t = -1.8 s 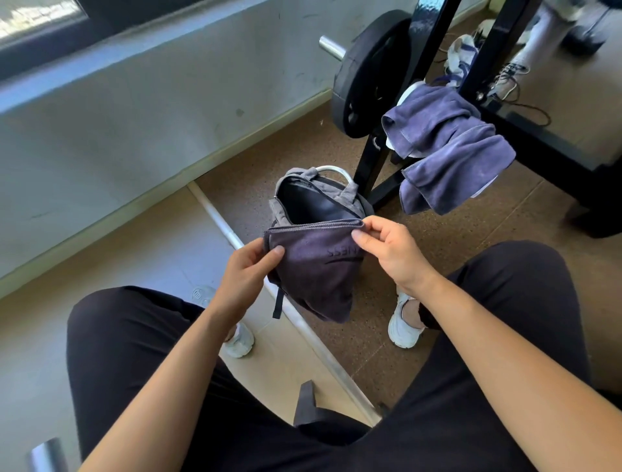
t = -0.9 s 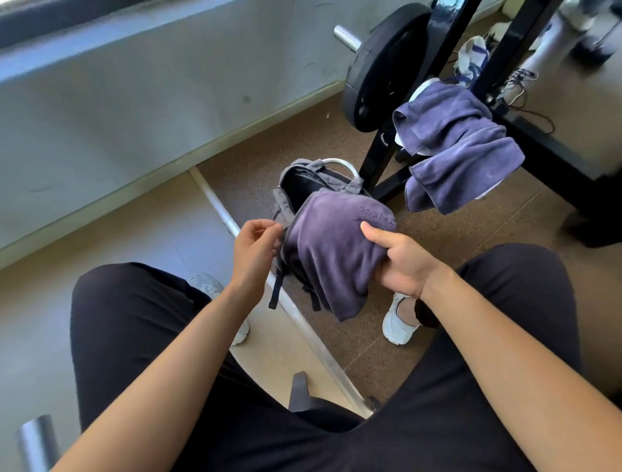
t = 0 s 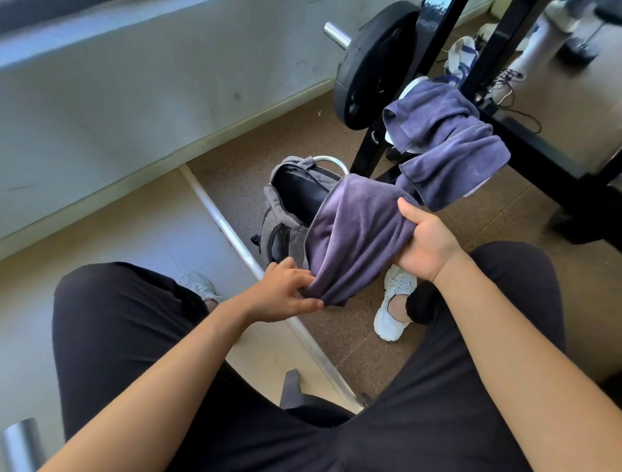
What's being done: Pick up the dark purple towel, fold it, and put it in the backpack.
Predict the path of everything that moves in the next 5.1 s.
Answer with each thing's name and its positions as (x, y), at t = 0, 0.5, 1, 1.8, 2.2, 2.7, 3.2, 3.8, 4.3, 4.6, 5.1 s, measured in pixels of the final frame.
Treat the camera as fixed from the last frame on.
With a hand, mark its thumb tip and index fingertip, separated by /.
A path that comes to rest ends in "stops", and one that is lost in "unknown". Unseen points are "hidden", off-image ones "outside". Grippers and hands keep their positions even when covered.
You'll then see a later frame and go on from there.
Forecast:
dark purple towel: (358, 236) (356, 226) (366, 222) (349, 244) (355, 235) (367, 223) (375, 224) (381, 224) (379, 219) (384, 210) (340, 263)
left hand: (323, 304)/(304, 303) (299, 258)/(291, 257) (322, 281)/(315, 281) (313, 245)/(302, 234) (302, 249)/(304, 249) (319, 272)/(310, 269) (315, 287)/(310, 282) (311, 273)/(304, 279) (316, 282)/(300, 275) (299, 262)/(288, 272) (335, 281)/(332, 265)
right hand: (395, 200)/(370, 205) (399, 196)/(379, 199) (398, 200)/(372, 198) (371, 223)/(350, 221) (390, 202)/(367, 202) (406, 195)/(381, 194) (417, 192)/(391, 189) (427, 189)/(399, 188) (429, 184)/(401, 186) (428, 185)/(399, 185) (368, 209)/(344, 220)

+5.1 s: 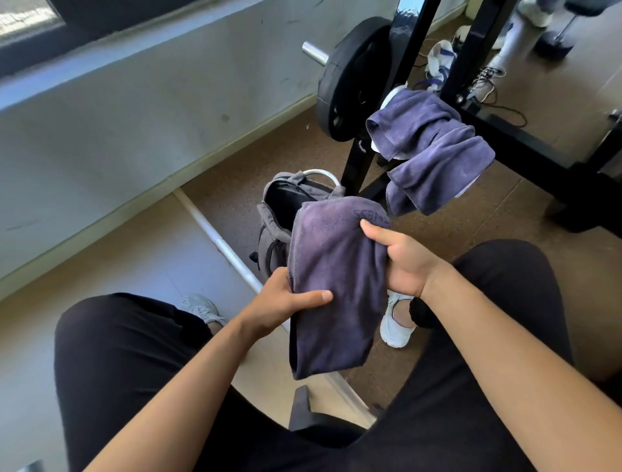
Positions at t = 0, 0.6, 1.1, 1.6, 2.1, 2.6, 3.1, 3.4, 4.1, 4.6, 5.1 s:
dark purple towel: (336, 277) (318, 276) (315, 266) (314, 266) (311, 263) (310, 266) (306, 258) (304, 267) (313, 270) (321, 215) (298, 224)
left hand: (332, 296)/(328, 279) (294, 251)/(293, 261) (280, 241)/(282, 253) (294, 255)/(297, 252) (297, 264)/(291, 245) (286, 267)/(288, 236) (282, 262)/(281, 246) (266, 253)/(277, 248) (304, 269)/(297, 250) (281, 213)/(275, 220) (279, 241)/(298, 188)
right hand: (358, 222)/(336, 233) (331, 251)/(336, 256) (334, 238)/(331, 236) (333, 247)/(326, 240) (327, 256)/(322, 250) (323, 263)/(316, 253) (330, 263)/(317, 233) (350, 271)/(324, 271) (323, 282)/(320, 255) (336, 220)/(321, 193) (303, 230)/(290, 216)

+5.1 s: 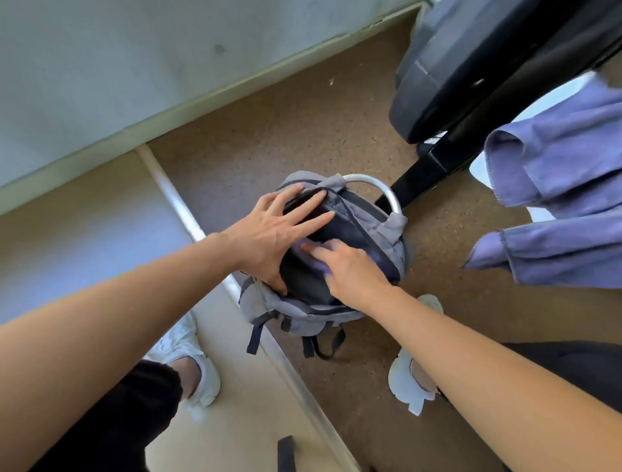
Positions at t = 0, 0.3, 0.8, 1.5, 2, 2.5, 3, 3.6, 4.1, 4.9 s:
dark purple towel: (316, 256) (309, 274) (314, 266) (400, 309) (400, 309) (400, 309) (400, 309) (400, 309) (400, 309) hidden
dark purple towel: (559, 190) (559, 190) (559, 190) (563, 185) (518, 199) (547, 215) (528, 232) (503, 203) (483, 166) (356, 363)
white towel: (539, 112) (539, 112) (539, 112) (539, 112) (539, 112) (539, 112) (539, 112) (539, 112) (581, 202) outside
left hand: (287, 290)/(329, 209) (294, 287)/(331, 199) (302, 258)/(330, 198) (452, 285)/(463, 275) outside outside (619, 189)/outside outside outside (489, 439)/(444, 396)
right hand: (324, 271)/(306, 244) (309, 305)/(299, 277) (318, 291)/(310, 278) (563, 266)/(572, 270) outside outside outside outside outside (585, 290)/outside

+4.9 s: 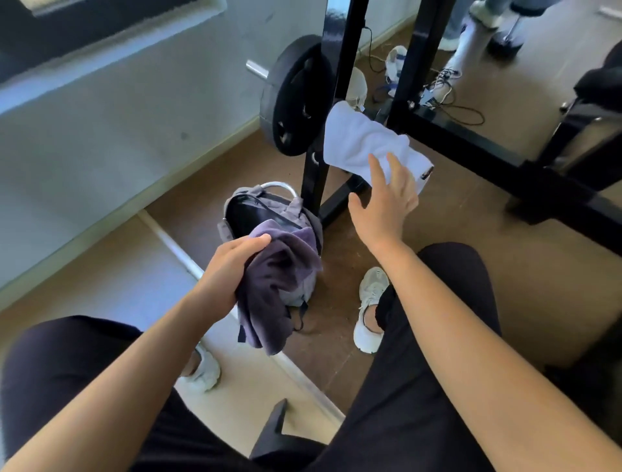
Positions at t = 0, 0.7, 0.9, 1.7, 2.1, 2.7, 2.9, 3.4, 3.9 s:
dark purple towel: (275, 280) (266, 305) (289, 330) (259, 308) (258, 318) (286, 288) (287, 308) (278, 322) (273, 318)
left hand: (269, 236)/(278, 246) (263, 290)/(248, 291) (260, 310)/(232, 317) (164, 294)/(158, 302) (146, 296)/(139, 306) (190, 301)/(175, 308) (218, 299)/(210, 310) (273, 307)/(271, 308) (262, 317)/(266, 286)
right hand: (355, 194)/(369, 161) (274, 299)/(277, 294) (271, 310)/(271, 309) (312, 316)/(319, 310) (332, 285)/(341, 287) (340, 261)/(353, 267) (325, 259)/(329, 274) (285, 288)/(276, 284) (283, 271)/(275, 270)

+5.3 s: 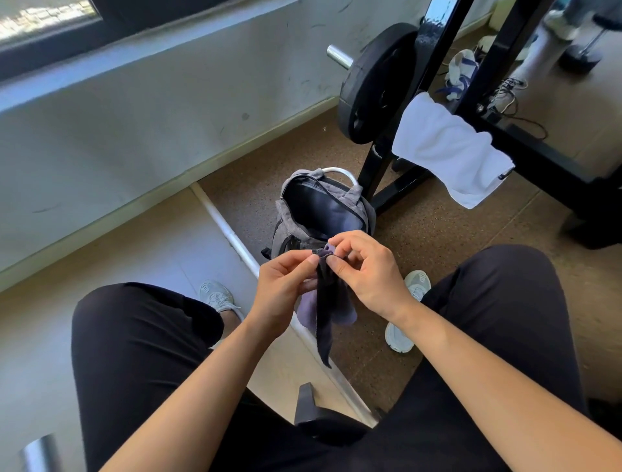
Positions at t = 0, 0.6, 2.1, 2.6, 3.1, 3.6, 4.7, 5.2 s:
dark purple towel: (327, 297) (320, 304) (362, 276) (367, 271) (374, 266) (342, 266) (341, 263) (324, 258)
left hand: (315, 259)/(322, 259) (320, 269)/(321, 265) (315, 325)/(304, 320) (311, 298)/(298, 303) (317, 312)/(316, 312) (273, 249)/(273, 252) (274, 268)/(280, 256) (255, 236)/(244, 224)
right hand: (329, 257)/(336, 261) (331, 269)/(326, 255) (392, 223)/(388, 221) (417, 219)/(413, 216) (424, 213)/(420, 211) (405, 234)/(404, 231) (413, 240)/(411, 236) (402, 229)/(396, 227)

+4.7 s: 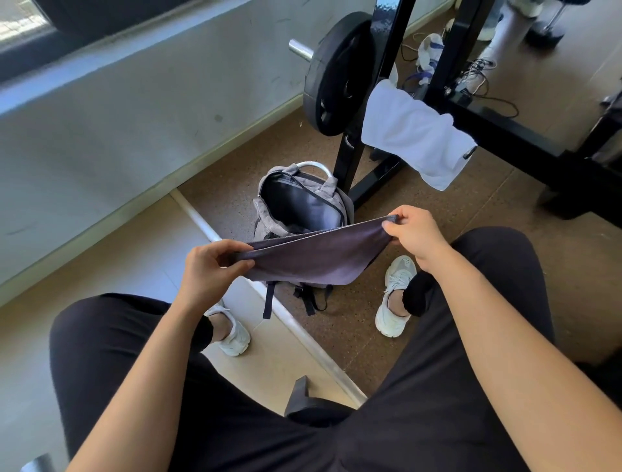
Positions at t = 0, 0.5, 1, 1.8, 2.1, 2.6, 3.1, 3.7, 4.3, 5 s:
dark purple towel: (316, 255) (298, 252) (302, 267) (301, 279) (298, 265) (325, 270) (331, 264) (345, 256) (347, 254) (366, 251)
left hand: (251, 266)/(253, 254) (227, 236)/(215, 225) (271, 252)/(258, 265) (298, 262)/(295, 250) (294, 260)/(300, 250) (300, 275)/(299, 269) (321, 271)/(327, 253) (314, 310)/(318, 310) (297, 300)/(296, 296) (301, 298)/(291, 298)
right hand: (386, 226)/(383, 222) (372, 215)/(366, 214) (337, 237)/(340, 235) (310, 260)/(290, 251) (299, 269)/(290, 221) (323, 235)/(325, 241) (335, 239)/(329, 242) (376, 214)/(368, 224) (388, 216)/(384, 226) (394, 224)/(389, 235)

